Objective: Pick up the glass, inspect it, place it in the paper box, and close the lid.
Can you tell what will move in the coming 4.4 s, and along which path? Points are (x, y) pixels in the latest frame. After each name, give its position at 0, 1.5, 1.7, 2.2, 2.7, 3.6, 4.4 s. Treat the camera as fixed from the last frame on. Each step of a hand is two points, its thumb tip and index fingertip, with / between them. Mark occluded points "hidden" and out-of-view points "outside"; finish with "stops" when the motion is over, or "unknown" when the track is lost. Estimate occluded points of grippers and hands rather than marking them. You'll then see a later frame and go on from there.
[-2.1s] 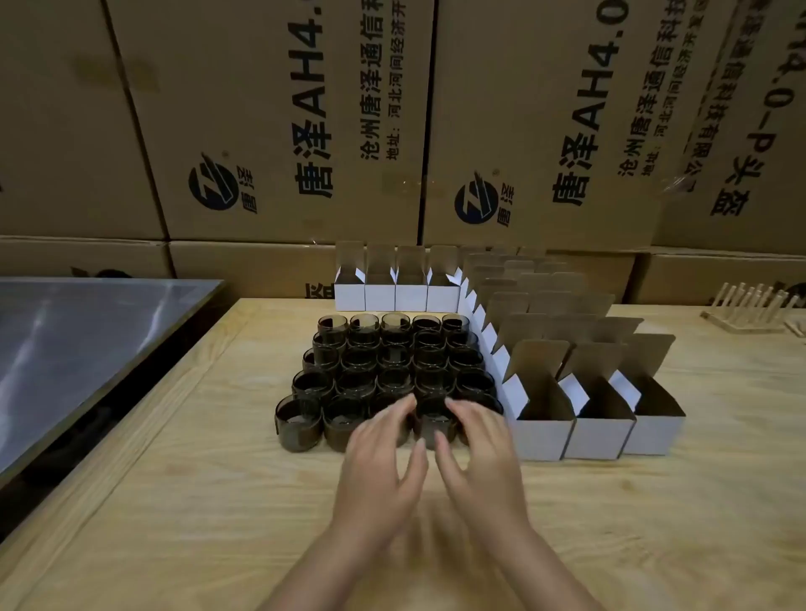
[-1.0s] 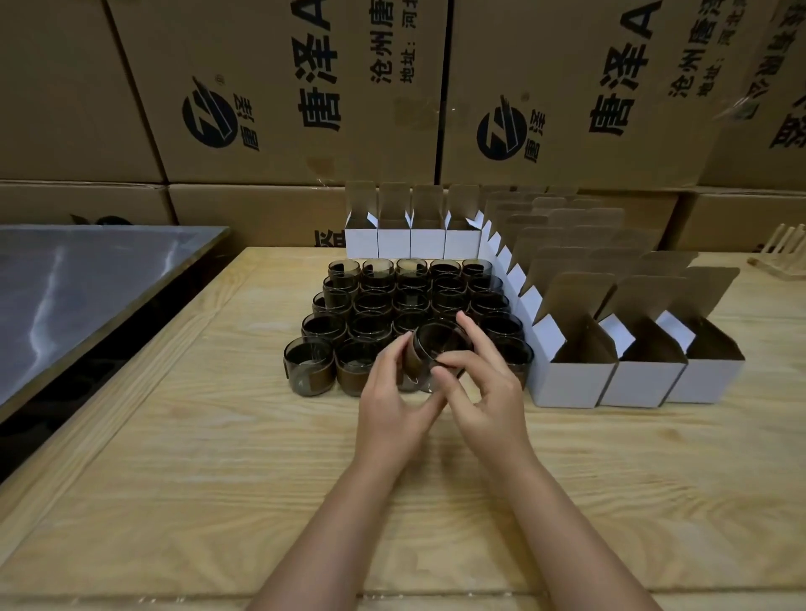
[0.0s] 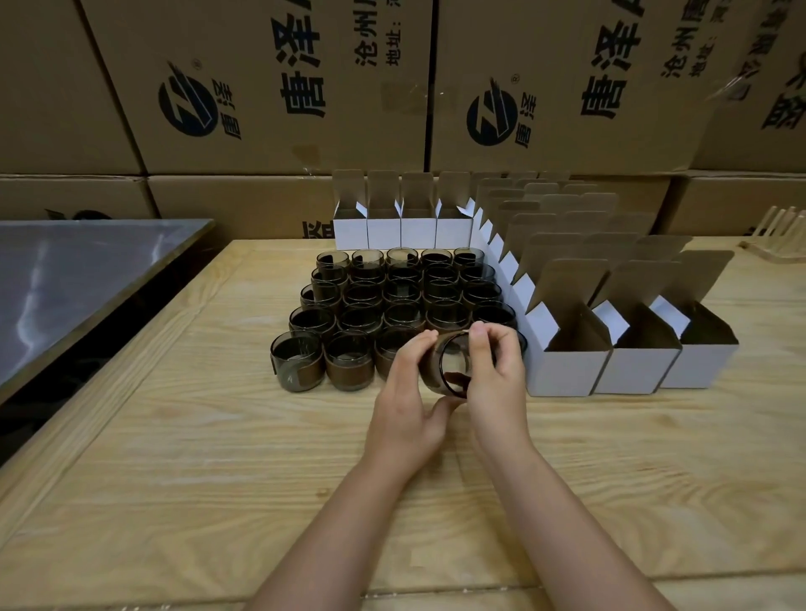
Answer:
smoked glass with brown sleeve: (451, 363) (429, 364) (429, 369) (422, 361) (426, 363) (424, 332) (426, 334)
left hand: (450, 397)/(433, 334) (455, 396)/(415, 315) (451, 396)/(419, 318) (452, 389)/(412, 323) (460, 387)/(422, 326) (388, 331)/(430, 333) (446, 363)/(405, 315)
right hand: (473, 323)/(467, 331) (456, 325)/(417, 340) (431, 339)/(420, 337) (403, 386)/(416, 327) (443, 335)/(414, 349) (428, 365)/(451, 300) (440, 346)/(441, 330)

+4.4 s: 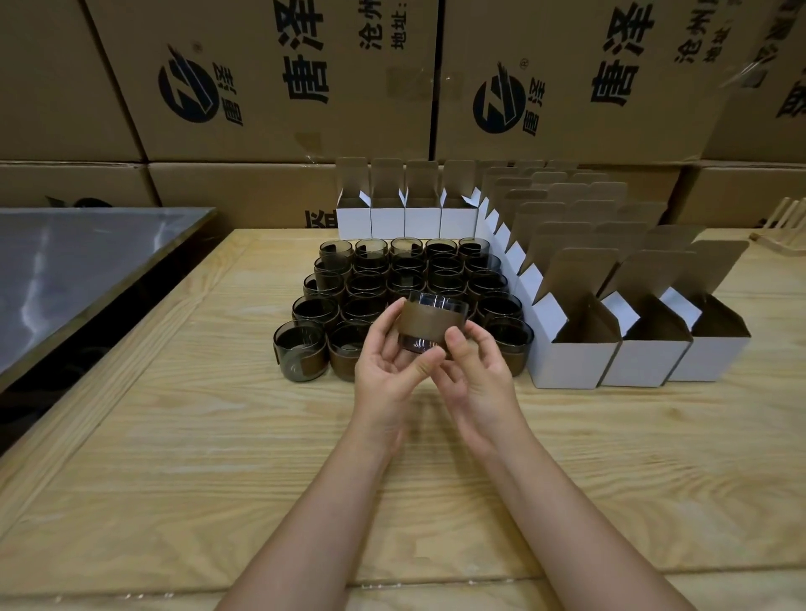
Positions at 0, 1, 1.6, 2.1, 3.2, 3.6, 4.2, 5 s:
smoked glass with brown sleeve: (432, 324) (442, 327) (447, 328) (453, 331) (456, 373) (458, 372) (452, 374) (452, 374)
small white paper box: (573, 344) (573, 344) (573, 344) (573, 344) (573, 344) (578, 347) (545, 411) (503, 424)
left hand: (452, 354)/(410, 304) (442, 346)/(423, 322) (442, 351)/(412, 311) (463, 359)/(432, 319) (464, 402)/(440, 335) (474, 405)/(433, 315) (503, 414)/(483, 332) (509, 435)/(468, 375)
right hand: (447, 336)/(448, 320) (477, 316)/(460, 319) (477, 318)/(447, 315) (482, 317)/(450, 313) (442, 370)/(476, 344) (548, 335)/(571, 319) (522, 380)/(541, 404) (557, 358)/(540, 349)

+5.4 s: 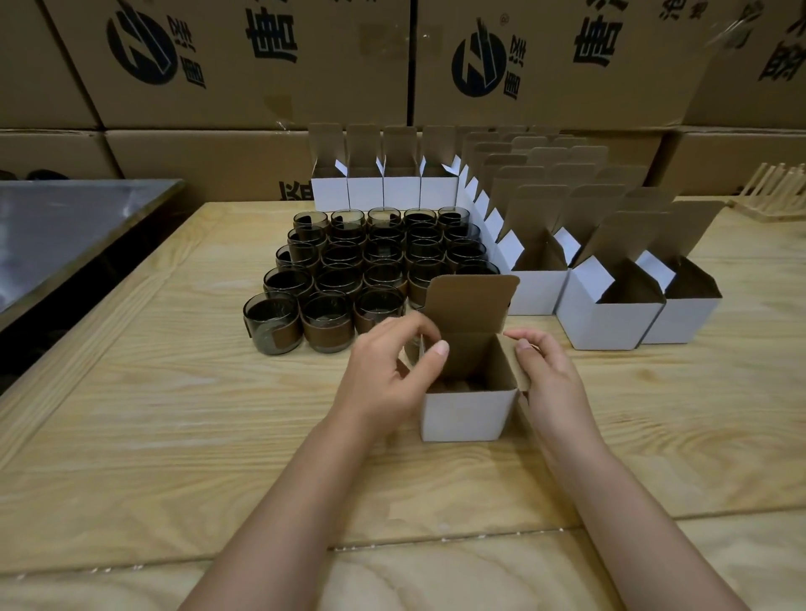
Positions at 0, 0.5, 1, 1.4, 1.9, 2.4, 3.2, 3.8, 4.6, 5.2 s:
smoked glass with brown sleeve: (414, 333) (414, 333) (414, 333) (414, 333) (414, 333) (428, 337) (361, 332) (377, 359) (381, 362) (387, 365)
small white paper box: (467, 392) (466, 395) (440, 410) (436, 412) (365, 398) (369, 393) (385, 389) (383, 391) (381, 390) (388, 386)
left hand: (443, 340)/(443, 347) (405, 373)/(435, 343) (381, 401)/(413, 351) (380, 413)/(406, 347) (306, 411)/(342, 331) (312, 398)/(344, 324) (337, 386)/(360, 321) stops
right hand: (520, 335)/(502, 331) (513, 342)/(498, 327) (485, 357)/(456, 330) (475, 356)/(449, 321) (433, 313)/(416, 284) (418, 351)/(443, 288) (356, 343)/(368, 269) (361, 365)/(382, 317) (366, 358)/(389, 362) (442, 308)/(420, 305)

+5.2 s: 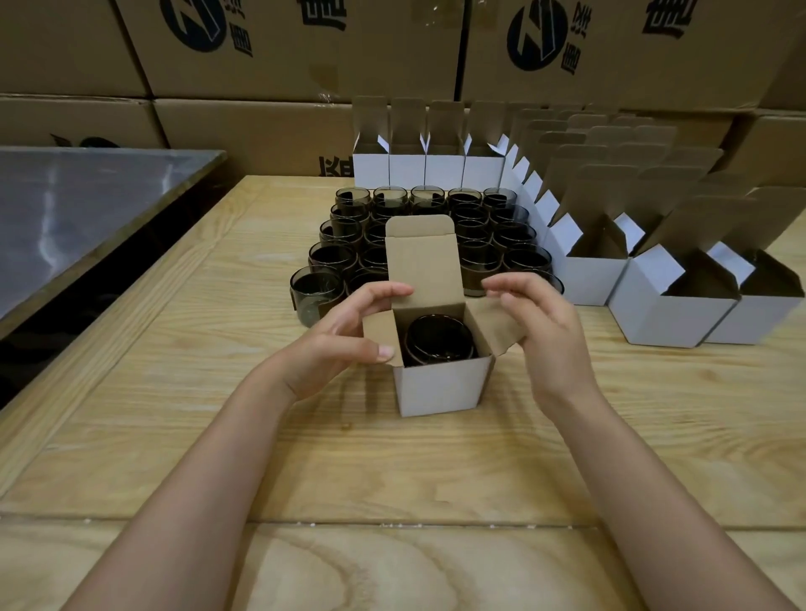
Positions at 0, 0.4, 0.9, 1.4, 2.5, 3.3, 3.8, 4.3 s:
left hand: (390, 360)/(414, 296) (387, 307)/(406, 267) (410, 309)/(399, 252) (401, 296)/(423, 285) (433, 348)/(441, 307) (415, 349)/(438, 324) (414, 384)/(424, 336) (406, 343)/(410, 286)
right hand: (500, 290)/(476, 285) (506, 309)/(487, 278) (503, 286)/(481, 259) (455, 310)/(453, 278) (461, 350)/(448, 335) (464, 360)/(446, 344) (467, 380)/(451, 335) (487, 315)/(457, 294)

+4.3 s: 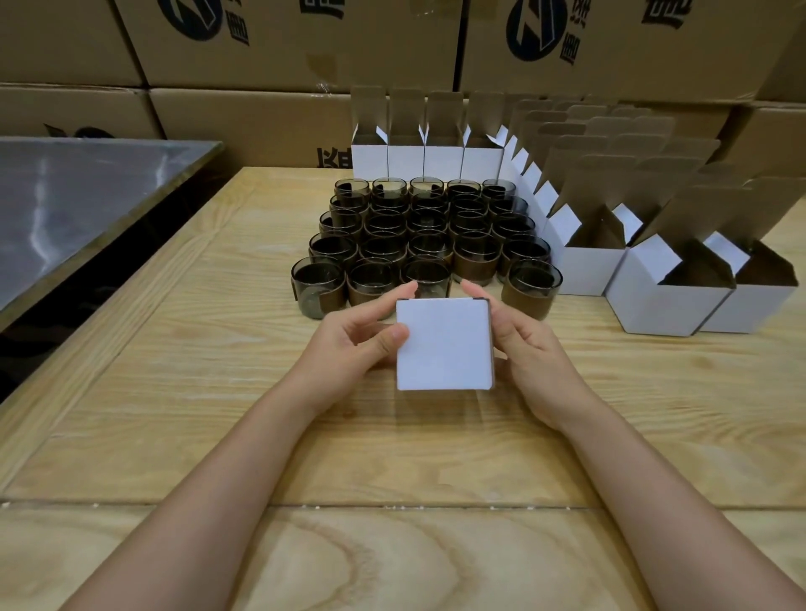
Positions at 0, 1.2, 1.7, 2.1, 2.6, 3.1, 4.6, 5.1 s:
small white paper box: (443, 344) (230, 342) (216, 234) (225, 211) (237, 185) (248, 160) stops
small white paper box: (669, 289) (669, 289) (669, 289) (669, 289) (669, 289) (669, 289) (644, 303) (510, 337)
left hand: (408, 330)/(411, 275) (269, 376)/(179, 314) (254, 253)/(188, 243) unknown
right hand: (488, 303)/(458, 283) (404, 361)/(396, 336) (387, 372)/(392, 333) unknown

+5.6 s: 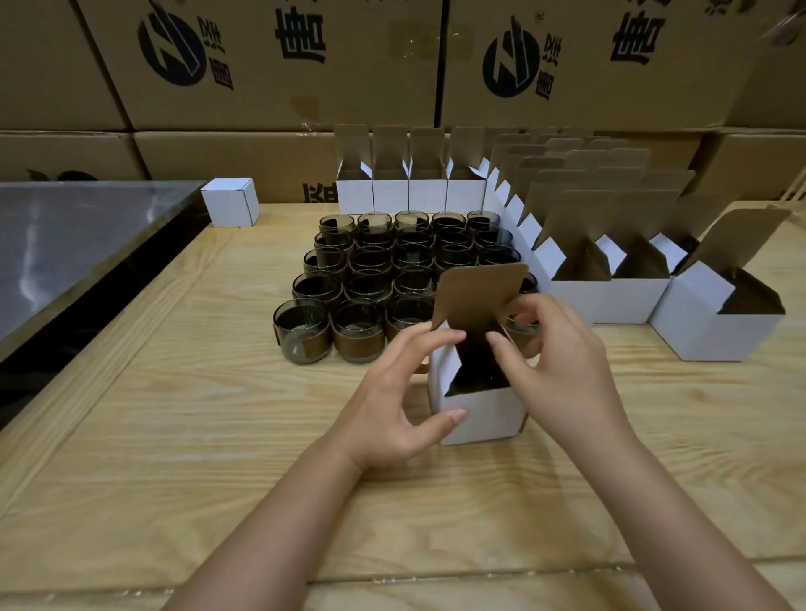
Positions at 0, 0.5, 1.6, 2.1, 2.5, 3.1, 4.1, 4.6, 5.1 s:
small white paper box: (479, 389) (485, 394) (492, 403) (520, 393) (598, 369) (609, 361) stops
smoked glass with brown sleeve: (523, 328) (523, 328) (523, 328) (523, 328) (523, 328) (523, 328) (448, 366) (460, 370) (459, 377)
left hand: (465, 404)/(464, 327) (464, 405)/(446, 328) (468, 427)/(428, 361) (470, 406)/(441, 312) (443, 377)/(434, 323) (435, 363)/(426, 328) (468, 387)/(450, 339) (480, 420)/(442, 320) (478, 419)/(456, 336)
right hand: (492, 329)/(502, 306) (546, 351)/(513, 334) (535, 352)/(500, 316) (521, 410)/(546, 304) (594, 374)/(668, 281) (600, 287)/(619, 276) (467, 361)/(467, 363) (432, 371)/(452, 333) (469, 317)/(463, 350)

